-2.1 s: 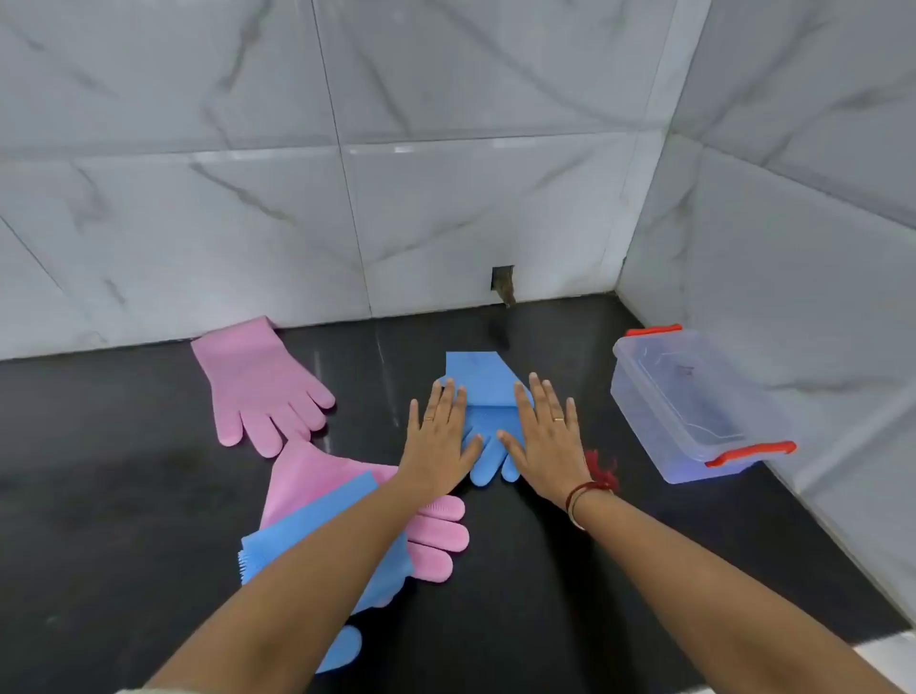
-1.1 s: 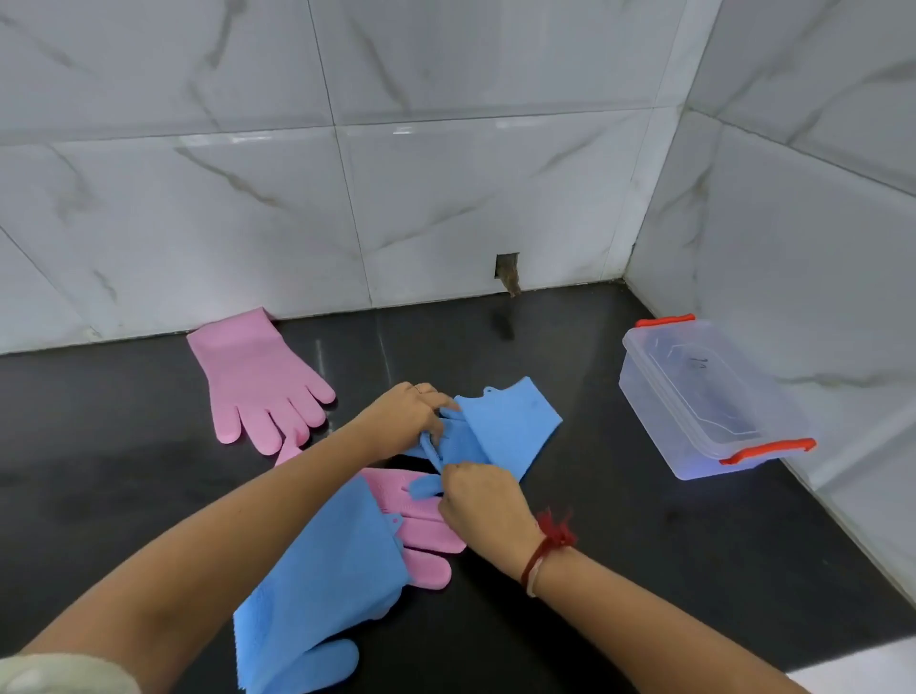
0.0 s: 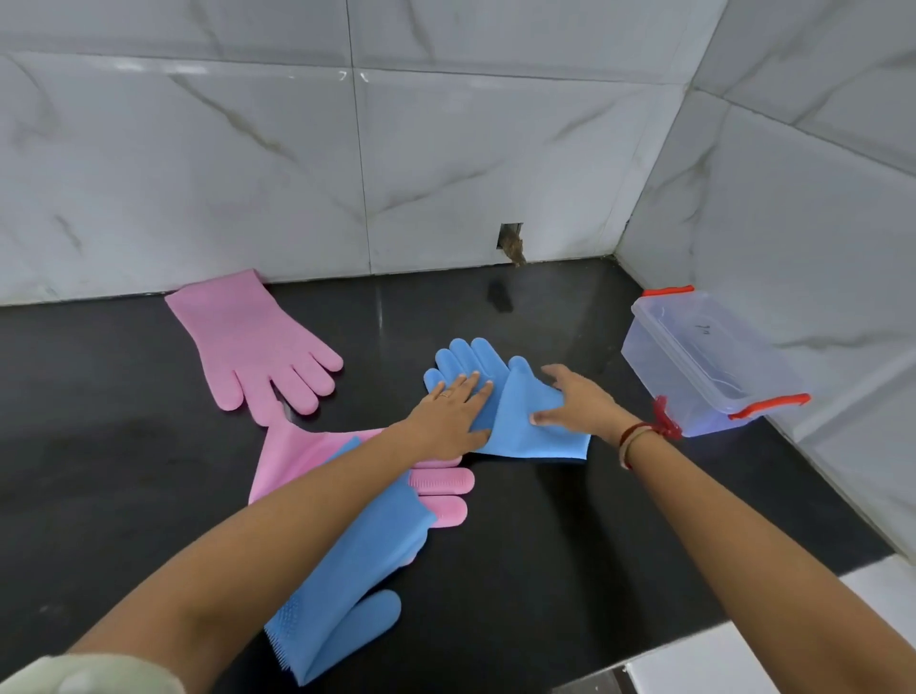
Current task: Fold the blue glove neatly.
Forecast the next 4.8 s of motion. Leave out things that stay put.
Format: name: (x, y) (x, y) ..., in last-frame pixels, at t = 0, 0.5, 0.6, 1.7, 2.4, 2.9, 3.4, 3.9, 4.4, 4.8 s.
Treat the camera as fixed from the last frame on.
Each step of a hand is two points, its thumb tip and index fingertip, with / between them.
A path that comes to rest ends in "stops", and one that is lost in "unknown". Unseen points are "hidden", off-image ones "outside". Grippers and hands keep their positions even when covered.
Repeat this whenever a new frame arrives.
blue rubber glove: (508, 412) (530, 438) (527, 449) (540, 469) stops
blue rubber glove: (351, 565) (351, 565) (351, 565) (266, 582) (392, 394) (494, 446) (532, 465) (534, 444) (533, 451) (531, 454)
left hand: (486, 426)/(488, 377) (515, 444)/(505, 373) (513, 442)/(508, 375) (253, 433)/(221, 464) (380, 448)/(462, 491) unknown
right hand: (526, 418)/(539, 377) (569, 517)/(552, 508) (567, 540)/(547, 527) (334, 497)/(332, 487) (482, 311)/(462, 297) (607, 403)/(576, 410) (545, 452)/(538, 413) (552, 427)/(547, 401) (560, 469)/(574, 415) (595, 483)/(587, 485)

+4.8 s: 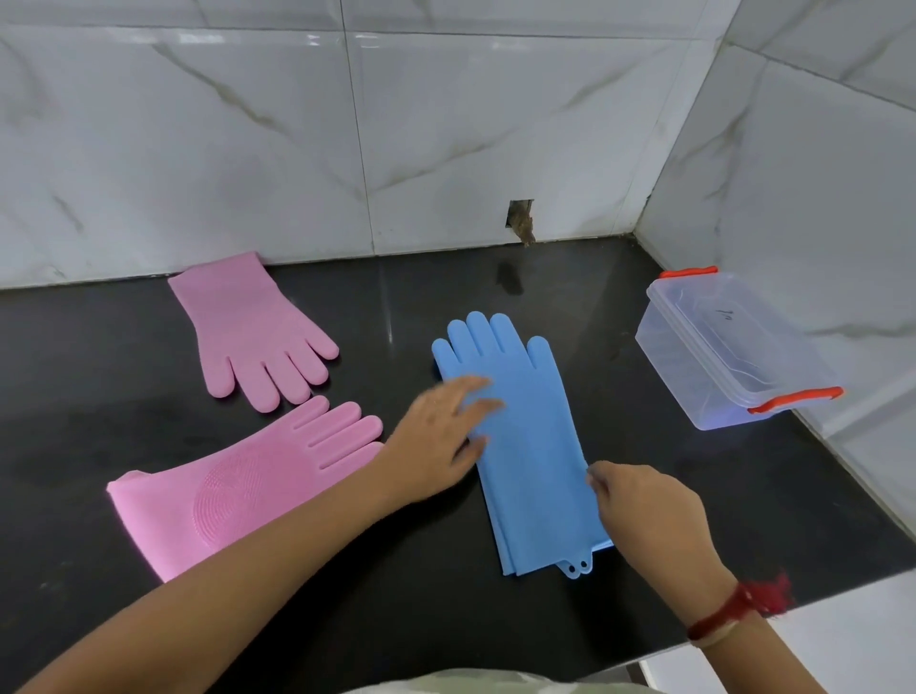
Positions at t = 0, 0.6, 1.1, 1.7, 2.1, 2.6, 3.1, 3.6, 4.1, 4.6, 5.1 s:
blue rubber glove: (505, 544) (506, 486) (492, 465) (493, 434) (482, 453) (482, 448) (488, 446) (488, 421) (490, 438) (494, 407) (480, 400)
blue rubber glove: (527, 446) (516, 452) (499, 432) (499, 418) (488, 442) (485, 441) (491, 441) (489, 420) (492, 433) (496, 404) (481, 400)
left hand: (485, 434)/(501, 399) (471, 491)/(481, 484) (443, 461)/(461, 460) (461, 433)/(444, 451) (456, 446)/(425, 491) (437, 476)/(467, 456) (465, 539)/(470, 429) (471, 521)/(472, 440) (441, 454)/(458, 434) (451, 421)/(445, 411) (446, 385)/(420, 393)
right hand: (597, 478)/(589, 479) (590, 520)/(556, 490) (553, 482)/(552, 495) (553, 420)/(551, 458) (532, 468)/(556, 491) (534, 476)/(496, 446) (502, 527)/(517, 418) (456, 519)/(480, 432) (522, 505)/(519, 439) (533, 383)/(549, 421) (526, 360)/(544, 377)

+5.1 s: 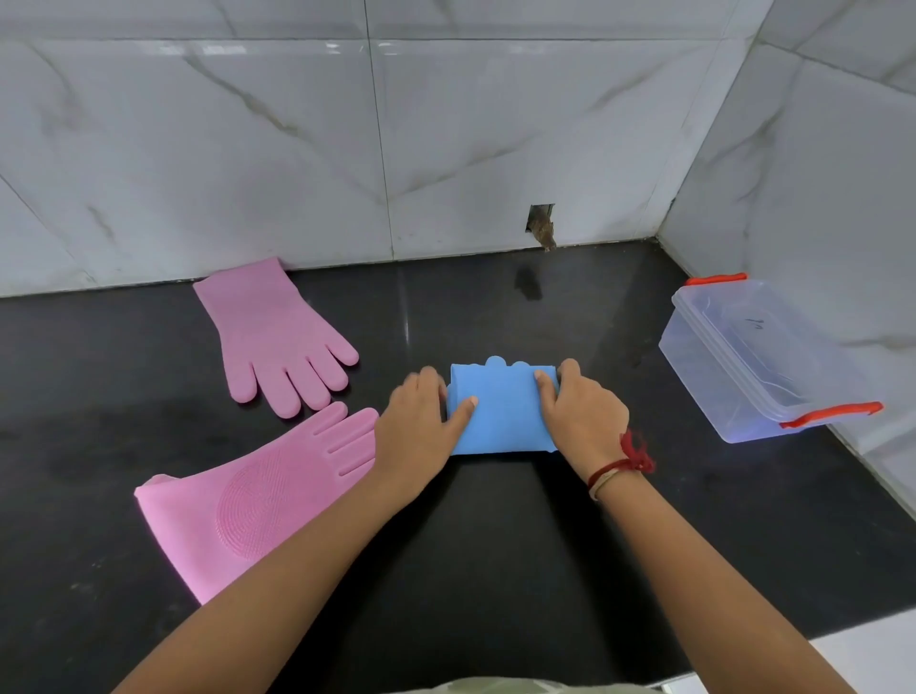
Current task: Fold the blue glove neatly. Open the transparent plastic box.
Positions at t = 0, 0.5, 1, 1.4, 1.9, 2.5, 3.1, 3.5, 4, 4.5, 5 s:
blue rubber glove: (501, 409) (494, 378) (499, 405) (517, 407) (494, 392) stops
blue rubber glove: (501, 408) (494, 378) (499, 405) (517, 407) (494, 392) stops
transparent plastic box with red latches: (754, 368) (754, 368) (754, 368) (754, 368) (754, 368) (772, 366) (771, 362) (755, 362) (746, 362) (743, 362) (730, 382)
left hand: (466, 393)/(441, 401) (531, 437)/(523, 369) (521, 447)/(464, 379) (532, 451)/(474, 354) (689, 397)/(678, 333) (752, 403)/(769, 338) (755, 407)/(763, 334) (731, 389)/(759, 350) (715, 285)/(697, 297) (704, 272)/(695, 292) (691, 306)/(688, 315)
right hand: (547, 368)/(565, 386) (491, 409)/(496, 367) (509, 417)/(540, 371) (549, 393)/(575, 359) (808, 413)/(804, 385) (835, 436)/(825, 413) (836, 393)/(838, 417) (759, 341)/(759, 321) (744, 351)/(753, 324) (750, 349)/(748, 327) (731, 285)/(712, 274)

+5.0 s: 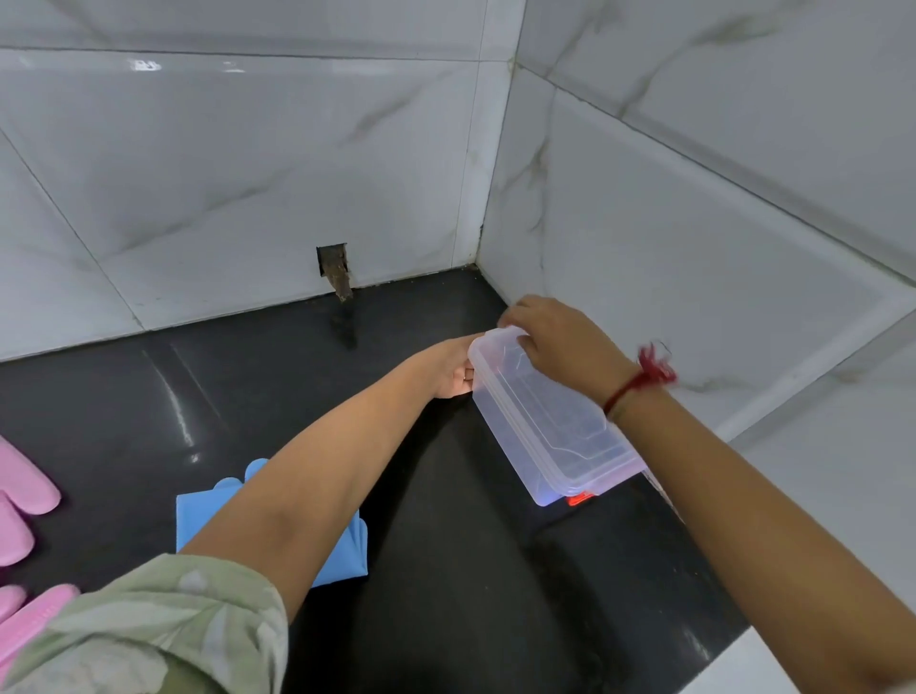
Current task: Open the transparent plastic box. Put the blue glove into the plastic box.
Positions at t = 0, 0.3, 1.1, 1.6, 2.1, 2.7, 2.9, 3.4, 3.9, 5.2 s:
blue rubber glove: (222, 509) (222, 509) (222, 509) (222, 509) (222, 509) (222, 509) (301, 534) (288, 502) (286, 505) (443, 396)
blue rubber glove: (222, 509) (222, 509) (222, 509) (222, 509) (222, 509) (222, 509) (301, 534) (288, 502) (286, 505) (443, 396)
transparent plastic lid: (558, 408) (562, 402) (575, 397) (622, 428) (637, 557) (636, 575) stops
transparent plastic box with red latches: (547, 424) (551, 421) (550, 422) (519, 396) (514, 386) (523, 393) stops
left hand: (500, 348)/(502, 356) (502, 353)/(499, 357) (497, 353)/(493, 361) (481, 323)/(478, 334) (464, 329)/(465, 334) (405, 408)/(405, 412) (305, 552)/(305, 502) (258, 568)/(270, 505) (267, 543)/(283, 487) (421, 361)/(418, 355)
right hand: (520, 335)/(503, 322) (516, 327)/(495, 323) (526, 315)/(506, 299) (738, 426)/(720, 398) (746, 660)/(719, 657) (648, 617)/(621, 581) (447, 571)/(432, 541) (312, 633)/(296, 617) (366, 465)/(277, 542) (458, 410)/(451, 372)

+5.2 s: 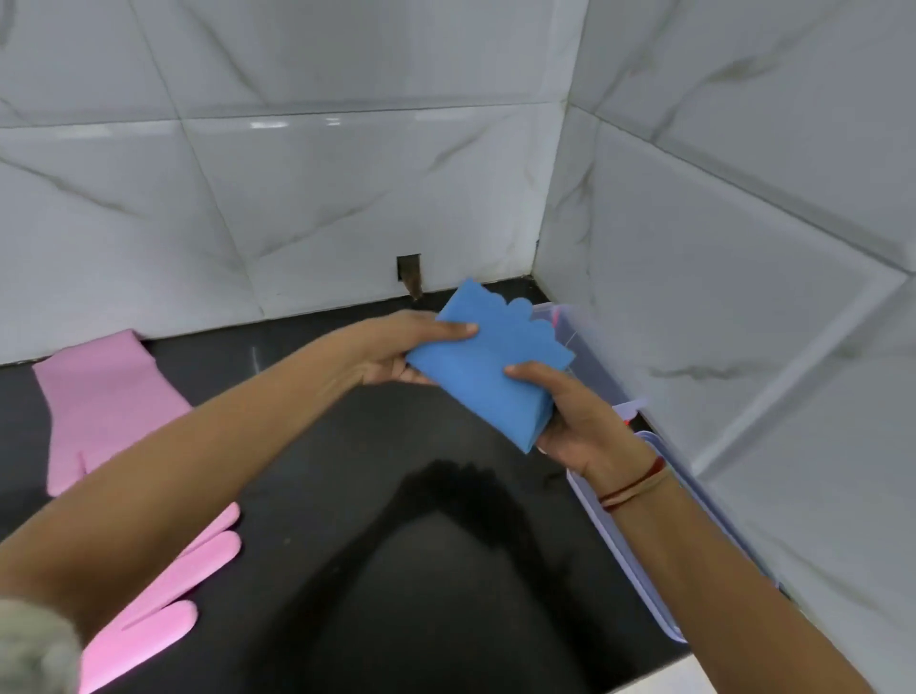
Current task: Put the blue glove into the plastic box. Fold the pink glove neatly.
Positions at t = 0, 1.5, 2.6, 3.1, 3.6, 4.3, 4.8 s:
blue rubber glove: (491, 361) (542, 395) (556, 392) (558, 385) stops
blue rubber glove: (491, 361) (542, 395) (556, 392) (558, 385) stops
pink rubber glove: (157, 608) (157, 608) (157, 608) (157, 608) (157, 608) (29, 645) (36, 581)
left hand: (475, 329)/(473, 333) (559, 366)/(543, 358) (542, 383)/(536, 352) (554, 390)/(547, 350) (335, 429)/(316, 389) (130, 569)/(114, 546) (174, 488)/(207, 447)
right hand: (502, 369)/(499, 346) (570, 391)/(571, 378) (540, 392)/(552, 360) (548, 404)/(558, 376) (363, 424)/(372, 355) (187, 543)/(211, 495) (263, 422)/(272, 433)

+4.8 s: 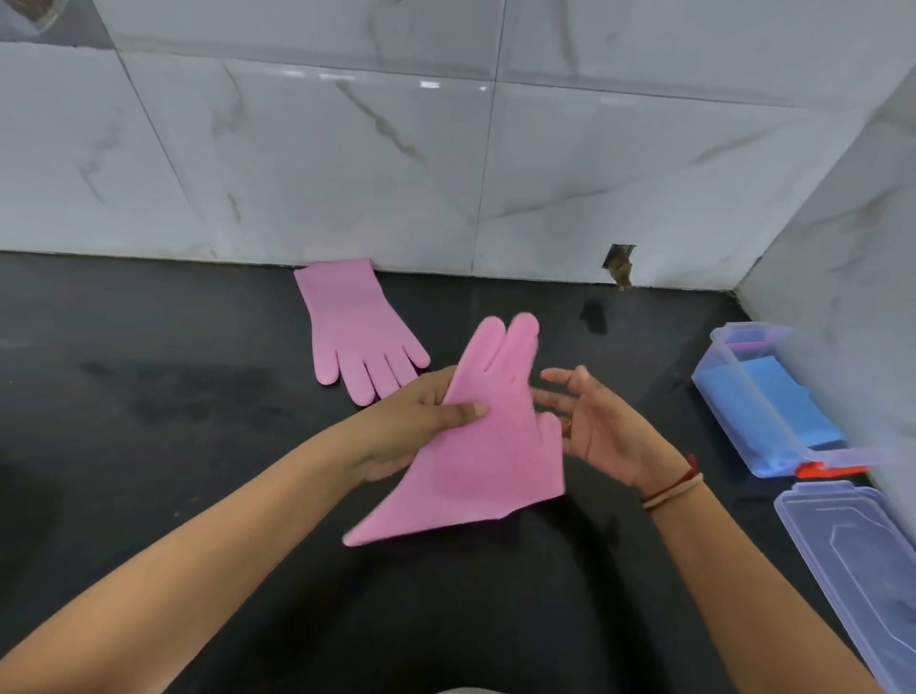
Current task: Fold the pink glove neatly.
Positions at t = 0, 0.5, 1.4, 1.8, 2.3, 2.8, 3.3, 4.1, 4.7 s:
pink rubber glove: (479, 451) (512, 456) (519, 503) (519, 503) (519, 503) (519, 503) (522, 497) (525, 494) (525, 454)
pink rubber glove: (356, 328) (356, 328) (354, 324) (420, 427) (499, 453) (519, 500) (514, 494) (517, 487) (518, 449)
left hand: (488, 407)/(504, 380) (481, 406)/(490, 393) (372, 387)/(375, 369) (445, 340)/(464, 364) (461, 328)/(463, 361) (494, 425)/(485, 414) (477, 423)/(481, 400) (461, 521)/(496, 498) (468, 487)/(465, 492)
right hand: (568, 372)/(532, 383) (558, 390)/(566, 368) (507, 413)/(520, 370) (436, 491)/(493, 401) (534, 423)/(529, 382) (556, 421)/(548, 403) (571, 421)/(558, 405) (582, 548)/(540, 518) (580, 506)/(589, 541)

